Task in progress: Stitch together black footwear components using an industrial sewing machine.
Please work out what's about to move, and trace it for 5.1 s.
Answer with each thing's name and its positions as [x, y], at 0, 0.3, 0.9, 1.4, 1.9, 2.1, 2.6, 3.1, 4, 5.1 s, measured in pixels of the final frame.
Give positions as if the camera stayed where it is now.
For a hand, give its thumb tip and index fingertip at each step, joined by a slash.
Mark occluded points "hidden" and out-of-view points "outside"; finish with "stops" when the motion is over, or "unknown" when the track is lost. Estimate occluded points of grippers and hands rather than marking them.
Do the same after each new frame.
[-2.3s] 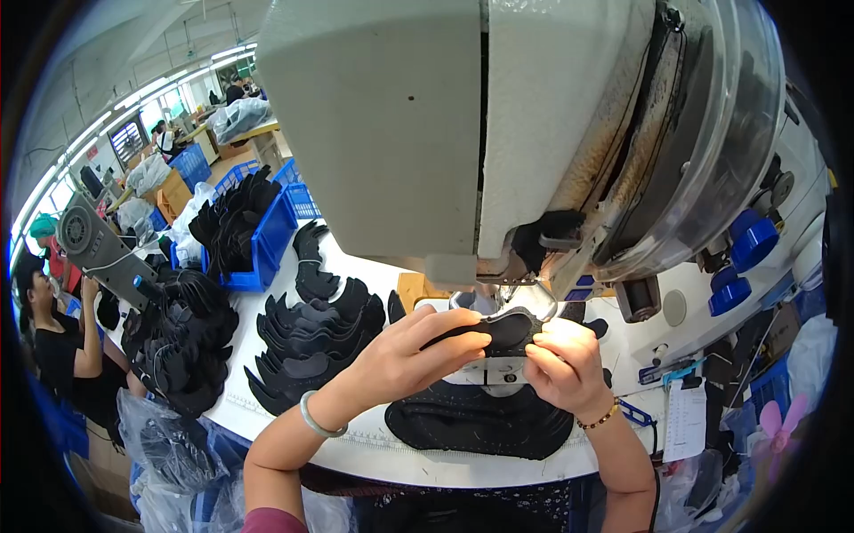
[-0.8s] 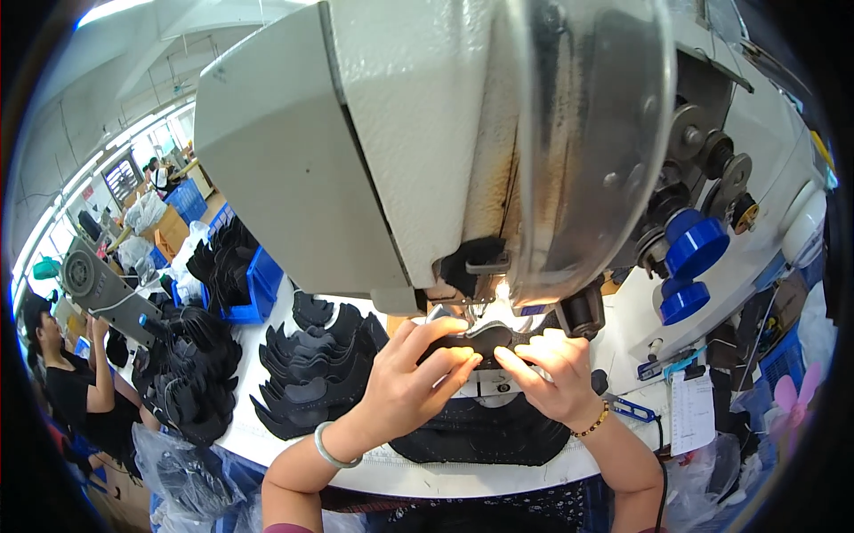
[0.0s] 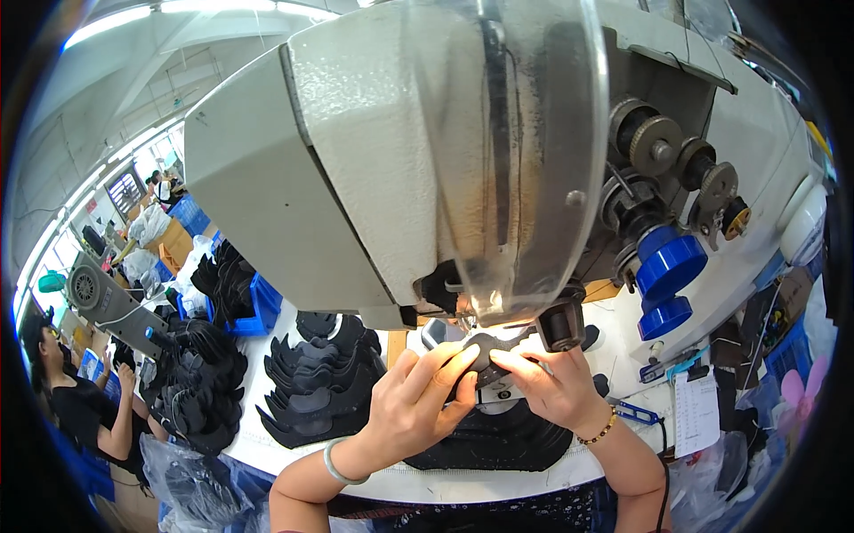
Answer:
curved black shoe component with padded patch: [480, 352] [465, 355] [463, 349] [466, 350] [470, 350] [477, 349] stops
left hand: [464, 374]/[470, 349] [455, 369]/[453, 341] [458, 362]/[453, 338] [457, 363]/[452, 338] [458, 369]/[456, 348] [459, 368]/[457, 347] [457, 371]/[456, 350] [459, 366]/[454, 349] [428, 376]/[445, 333] [434, 389]/[442, 357]
right hand: [511, 370]/[495, 360] [500, 363]/[482, 347] [497, 363]/[481, 345] [498, 363]/[480, 345] [500, 360]/[484, 346] [499, 358]/[491, 345] [497, 366]/[490, 351] [510, 360]/[492, 348] [440, 385]/[440, 389] [452, 378]/[450, 405]

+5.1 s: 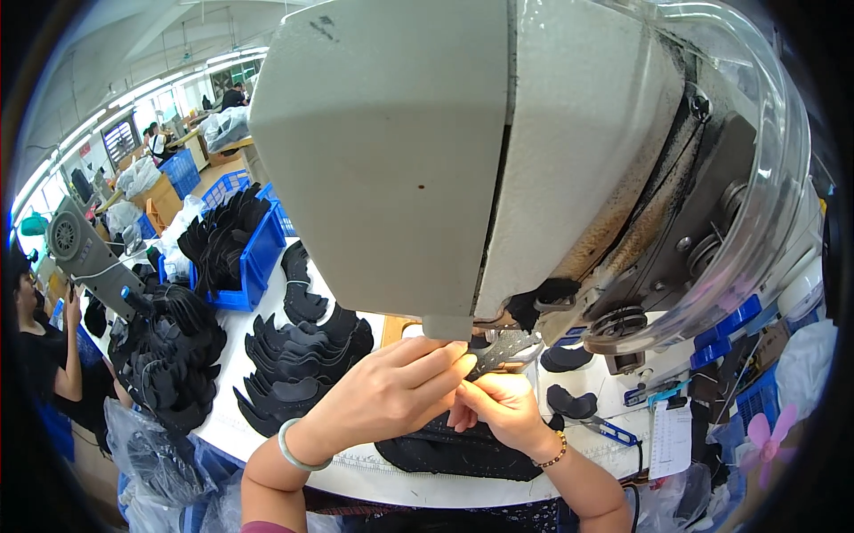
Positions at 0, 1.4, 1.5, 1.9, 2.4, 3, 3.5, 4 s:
curved black shoe component with padded patch: [494, 353] [484, 363] [488, 363] [493, 371] [491, 375] [490, 370] stops
left hand: [443, 395]/[459, 363] [436, 390]/[470, 356] [438, 394]/[471, 359] [450, 391]/[486, 361] [436, 382]/[480, 357] [451, 384]/[478, 367] [450, 386]/[469, 371] [444, 382]/[468, 363]
right hand: [459, 384]/[453, 411] [476, 386]/[462, 395] [481, 387]/[467, 396] [497, 384]/[488, 396] [496, 402]/[490, 396] [499, 393]/[501, 402] [495, 401]/[493, 407] [500, 404]/[495, 403]

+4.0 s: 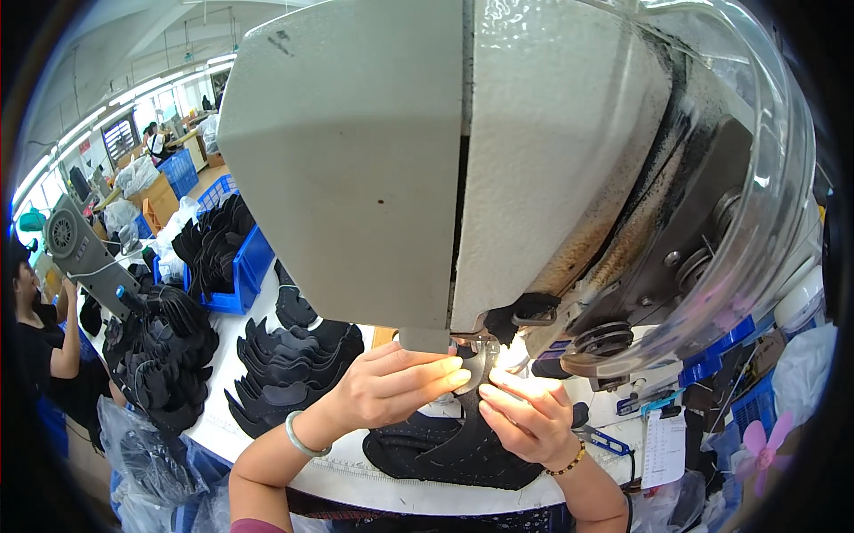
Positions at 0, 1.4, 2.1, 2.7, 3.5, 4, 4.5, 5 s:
curved black shoe component with padded patch: [476, 376] [486, 370] [492, 362] [495, 358] [503, 354] [517, 359] [522, 361] [524, 363]
left hand: [432, 390]/[455, 372] [451, 380]/[461, 359] [456, 382]/[466, 358] [458, 388]/[461, 367] [453, 390]/[465, 366] [452, 390]/[466, 366] [454, 385]/[457, 364] [430, 360]/[428, 352]
right hand: [487, 413]/[481, 412] [504, 403]/[488, 399] [494, 401]/[497, 394] [494, 402]/[498, 388] [505, 393]/[510, 380] [514, 380]/[518, 370] [507, 390]/[520, 369] [517, 376]/[523, 360]

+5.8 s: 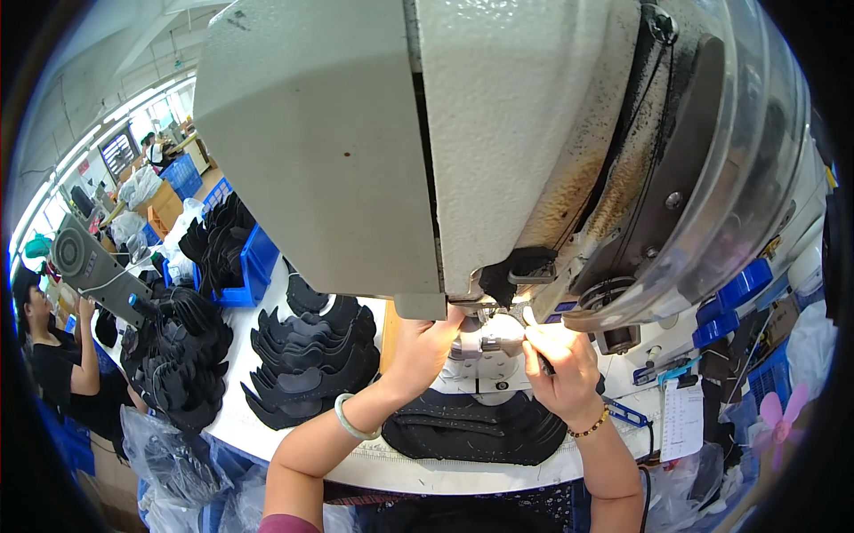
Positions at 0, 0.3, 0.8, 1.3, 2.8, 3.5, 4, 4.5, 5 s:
blue-handled thread snips: [624, 412] [624, 412] [624, 412] [624, 412] [624, 412] [624, 412] [624, 412] [615, 408] [596, 429]
left hand: [464, 309]/[475, 316] [462, 305]/[474, 307] [460, 303]/[474, 304] [444, 300]/[434, 280] [467, 356]/[499, 340] [466, 338]/[506, 317] [456, 495]/[476, 491] [501, 422]/[493, 423] [509, 422]/[503, 423]
right hand: [529, 346]/[533, 337] [528, 347]/[534, 337] [530, 346]/[534, 336] [523, 368]/[548, 341] [503, 357]/[511, 344] [697, 217]/[663, 186] [696, 235]/[669, 189] [618, 424]/[622, 408] [562, 438]/[566, 406]

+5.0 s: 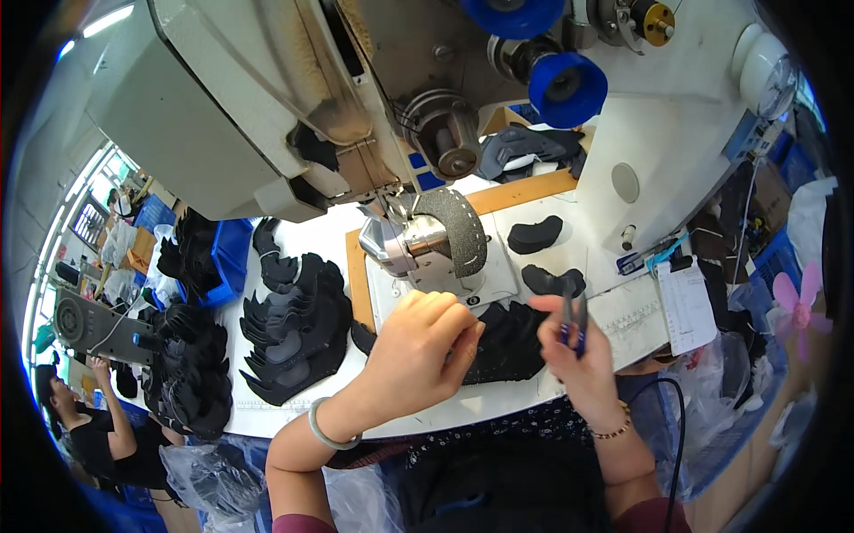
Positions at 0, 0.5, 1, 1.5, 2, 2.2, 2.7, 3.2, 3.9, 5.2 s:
blue-handled thread snips: [572, 324] [561, 280] [496, 343] [520, 333] [529, 241] [502, 221] [463, 231] [406, 265] [396, 277] [528, 221]
left hand: [474, 333]/[466, 335] [458, 314]/[459, 303] [457, 313]/[457, 301] [435, 307]/[432, 298] [371, 233]/[363, 232] [370, 228]/[363, 227] [371, 234]/[362, 226] [364, 236]/[357, 220] [324, 261]/[303, 235] [379, 236]/[364, 210]
right hand: [539, 342]/[536, 307] [526, 284]/[517, 289] [505, 322]/[477, 348] [533, 307]/[501, 328] [474, 230]/[483, 249] [447, 230]/[423, 229] [423, 224]/[401, 236] [395, 223]/[380, 231] [355, 266]/[351, 255] [490, 217]/[490, 216]

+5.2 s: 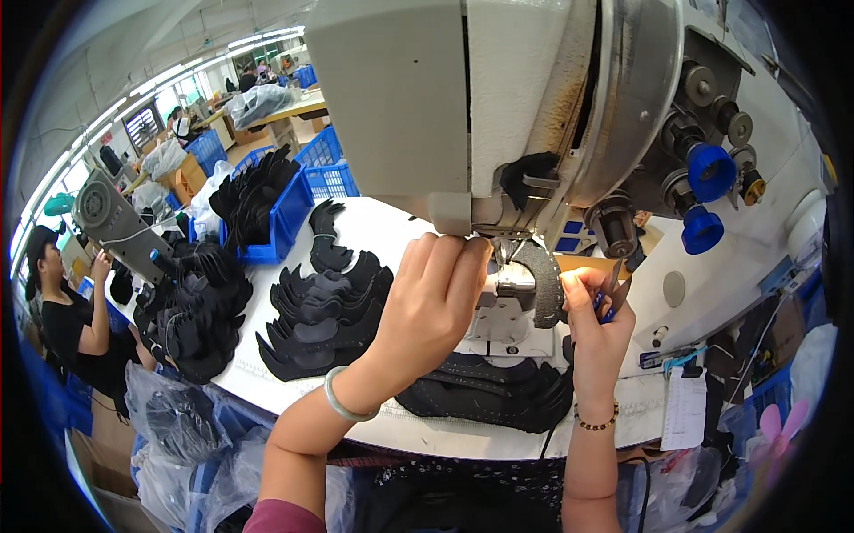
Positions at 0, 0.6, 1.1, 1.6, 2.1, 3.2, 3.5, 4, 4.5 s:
curved black shoe component with padded patch: [542, 272] [542, 272] [542, 272] [542, 272] [542, 272] [528, 257] [529, 258] [530, 258] [529, 266]
blue-handled thread snips: [608, 296] [609, 298] [609, 297] [608, 297] [594, 307] [567, 270] [568, 270] [563, 268] [557, 264]
right hand: [569, 282]/[567, 281] [571, 280]/[573, 278] [570, 284]/[571, 283] [570, 279]/[569, 279] [554, 288]/[558, 290] [526, 270]/[525, 259] [525, 264]/[531, 261] [523, 267]/[524, 252] [513, 261]/[513, 243]

